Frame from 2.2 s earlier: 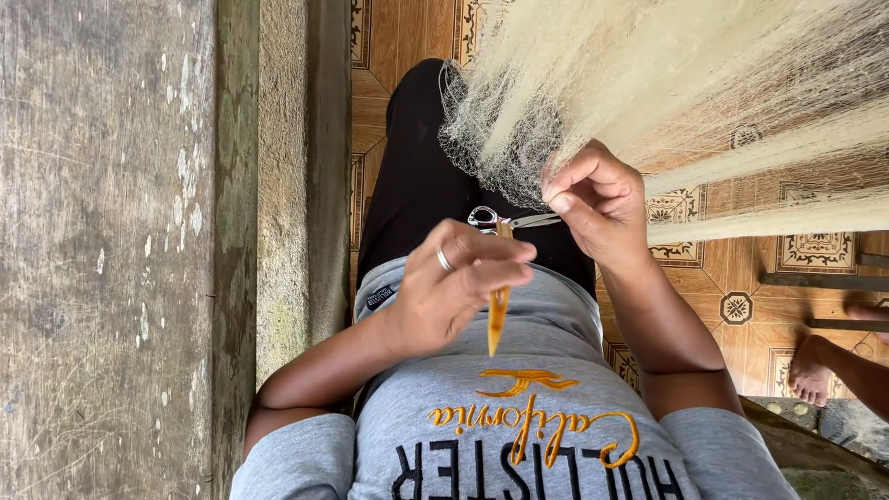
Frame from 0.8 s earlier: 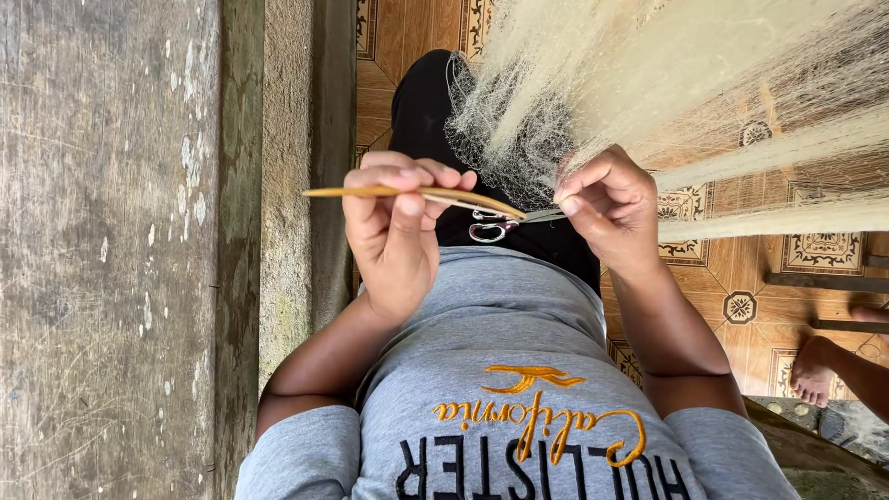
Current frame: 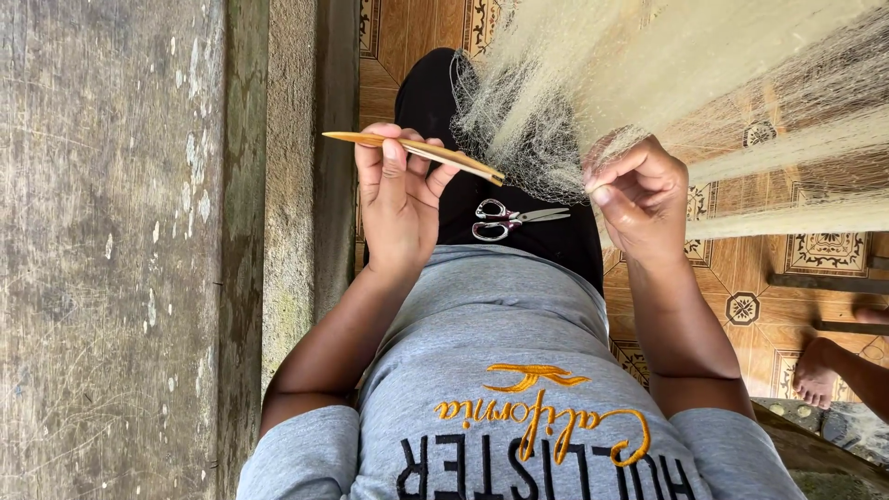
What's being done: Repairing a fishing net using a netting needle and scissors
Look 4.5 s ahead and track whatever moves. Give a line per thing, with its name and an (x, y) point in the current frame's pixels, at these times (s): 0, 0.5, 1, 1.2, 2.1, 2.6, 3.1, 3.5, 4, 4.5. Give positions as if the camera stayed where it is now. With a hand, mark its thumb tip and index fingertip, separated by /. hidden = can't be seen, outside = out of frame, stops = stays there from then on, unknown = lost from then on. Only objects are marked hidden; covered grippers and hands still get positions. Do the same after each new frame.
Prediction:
orange netting needle: (417, 149) (465, 182) (487, 209) (489, 211) (489, 200) (486, 205) (491, 218) (496, 225) (501, 264) (450, 225)
left hand: (387, 148)/(397, 136) (458, 172)/(494, 168) (483, 215)/(489, 214) (488, 215)/(492, 212) (487, 201)/(488, 201) (482, 210)/(477, 210) (486, 219)/(486, 220) (494, 228)/(496, 229) (504, 262)/(502, 261) (452, 228)/(449, 212)
right hand: (585, 188)/(598, 180) (643, 149)/(655, 145) (667, 135)/(675, 134) (666, 134)/(677, 133) (653, 147)/(664, 143) (635, 156)/(649, 153) (662, 134)/(675, 135) (661, 121)/(675, 125) (647, 110)/(658, 113) (610, 146)/(620, 145)

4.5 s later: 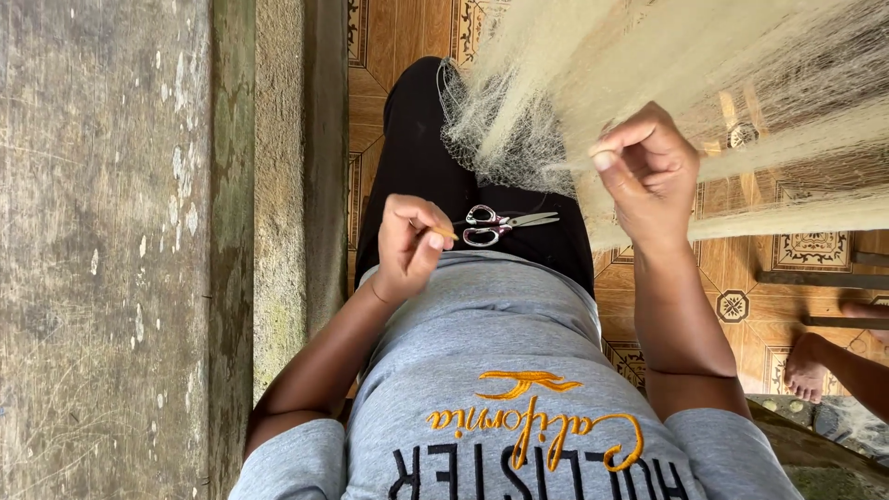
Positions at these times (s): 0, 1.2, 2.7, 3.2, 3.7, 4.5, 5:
orange netting needle: (439, 232) (531, 303) (493, 232) (491, 232) (489, 233) (500, 231) (563, 220)
pale nylon fishing net: (590, 89) (609, 90) (604, 88) (603, 90) (602, 90) (599, 88) (593, 82)
left hand: (441, 234)/(438, 219) (521, 304)/(530, 295) (480, 238)/(488, 231) (472, 240)/(482, 232) (471, 239)/(479, 230) (489, 234)/(495, 229) (534, 216)/(569, 210)
right hand: (594, 151)/(604, 150) (555, 210)/(554, 202) (551, 228)/(551, 216) (547, 224)/(549, 215) (545, 224)/(547, 217) (540, 230)/(542, 219) (539, 223)/(551, 210)

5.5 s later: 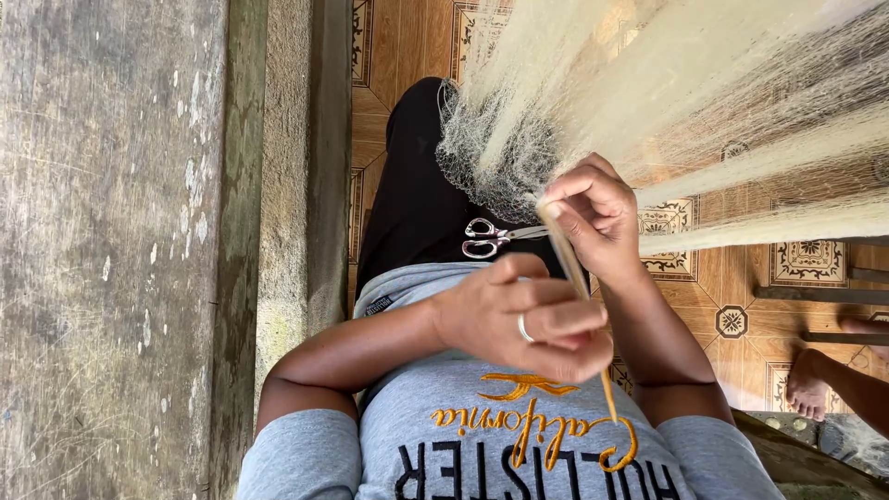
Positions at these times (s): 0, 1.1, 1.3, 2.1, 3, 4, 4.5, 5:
orange netting needle: (582, 299) (517, 293) (504, 301) (459, 227) (524, 232) (483, 247) (458, 242) (461, 233)
pale nylon fishing net: (582, 99) (592, 107) (598, 106) (593, 106) (599, 99) stops
left hand: (603, 343)/(607, 348) (521, 287)/(523, 282) (499, 299)/(500, 294) (458, 236)/(459, 221) (535, 237)/(550, 200) (518, 262)/(519, 215) (493, 244)/(462, 268) (478, 231)/(459, 253)
right hand: (546, 206)/(547, 200) (571, 198)/(567, 197) (580, 193)/(577, 194) (582, 201)/(580, 201) (552, 199)/(552, 194) (565, 195)/(567, 190) stops

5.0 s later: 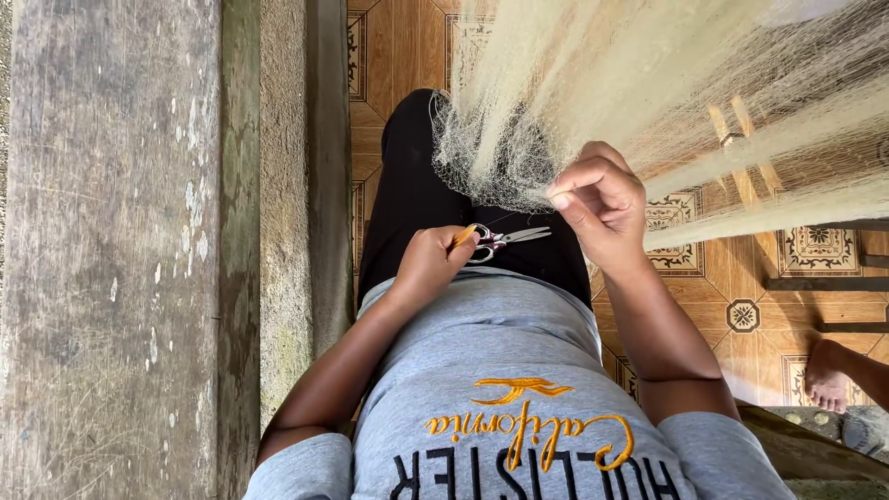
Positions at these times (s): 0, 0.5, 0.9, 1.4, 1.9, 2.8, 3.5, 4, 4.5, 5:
orange netting needle: (457, 240) (443, 232) (427, 229) (421, 245) (477, 228) (474, 246) (492, 264) (480, 190) (449, 183) (453, 194)
pale nylon fishing net: (582, 100) (583, 100) (581, 101) (578, 106) (572, 108) (576, 107) (575, 111) (564, 114) (559, 119) (561, 121)
left hand: (474, 238)/(456, 260) (454, 234)/(449, 249) (447, 223)/(437, 239) (471, 270)/(458, 235) (524, 225)/(526, 205) (520, 240)/(527, 234) (521, 269)/(515, 263) (524, 208)/(513, 179) (492, 184)/(497, 187) (499, 199)/(503, 198)
right hand: (552, 194)/(553, 192) (550, 192)/(552, 189) (540, 191)/(541, 187) (560, 189)/(558, 189) (540, 215)/(541, 210) (532, 232)/(539, 218) (531, 220)/(540, 220) (533, 203)/(542, 196) (530, 191)/(535, 164) (560, 207)/(575, 166)

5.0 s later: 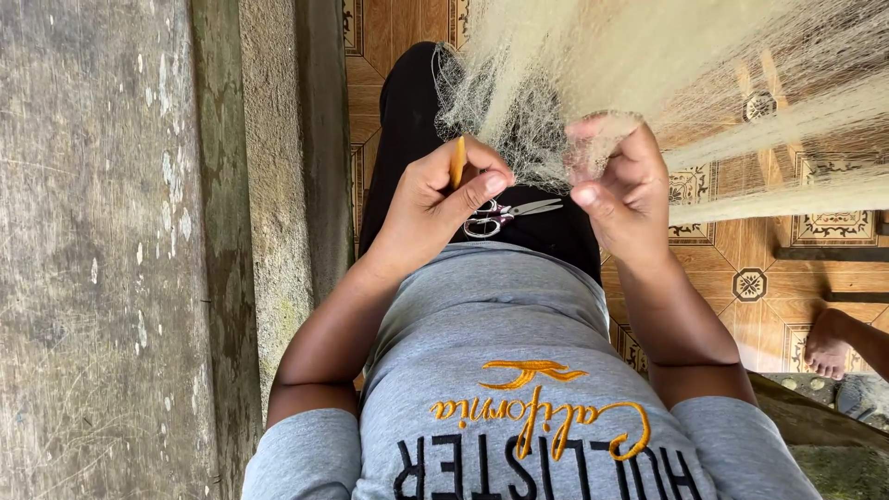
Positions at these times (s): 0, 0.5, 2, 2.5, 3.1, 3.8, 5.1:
orange netting needle: (457, 167) (448, 158) (484, 166) (488, 171) (488, 167) (482, 154) (470, 148)
pale nylon fishing net: (583, 81) (588, 76) (593, 68) stops
left hand: (509, 173)/(513, 172) (498, 164)/(501, 166) (545, 197)/(529, 143) (542, 181)/(538, 175) (536, 172)/(532, 169) (530, 161)/(529, 161) (532, 170)/(518, 132)
right hand: (577, 181)/(595, 132) (596, 139)/(645, 134) (551, 181)/(568, 169) (560, 183)/(575, 180) (570, 195)/(568, 186) (569, 168)/(568, 132) (551, 153)/(551, 146)

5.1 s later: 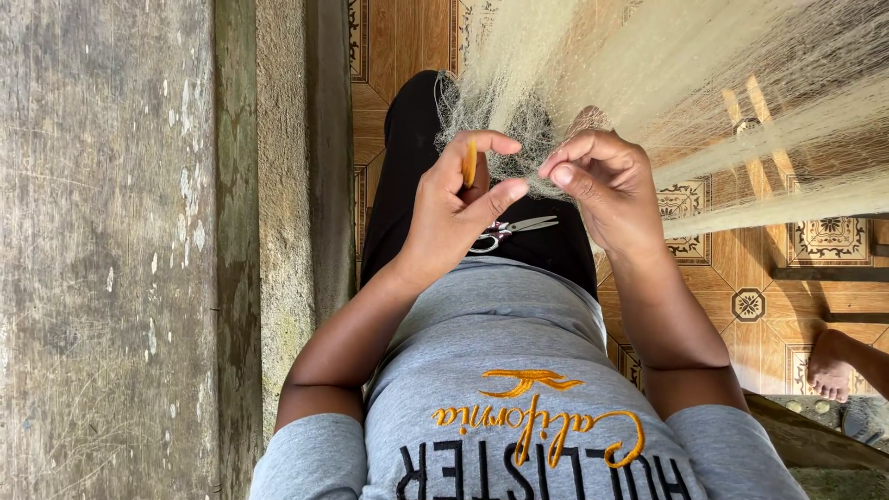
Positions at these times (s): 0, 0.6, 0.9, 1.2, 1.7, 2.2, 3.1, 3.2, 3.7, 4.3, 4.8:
orange netting needle: (469, 165) (466, 167) (461, 161) (462, 163) (459, 166) (444, 160) (435, 167) (436, 170) (436, 168) (439, 162) (423, 159)
left hand: (527, 186)/(513, 151) (523, 177)/(514, 145) (519, 169)/(516, 158) (516, 172)/(515, 165) (514, 175)/(513, 166) (498, 163)/(499, 158) (486, 171)/(490, 174) (490, 177)/(493, 178) (488, 175)/(489, 172) (492, 159)/(494, 158) (477, 158)/(475, 152)
right hand: (545, 171)/(545, 165) (549, 168)/(547, 162) (566, 161)/(559, 156) (560, 155)/(554, 139) (538, 176)/(544, 167) (547, 184)/(539, 180) (552, 210)/(546, 201) (539, 195)/(531, 181) (554, 171)/(566, 96) (542, 177)/(527, 150) (547, 167)/(555, 152)

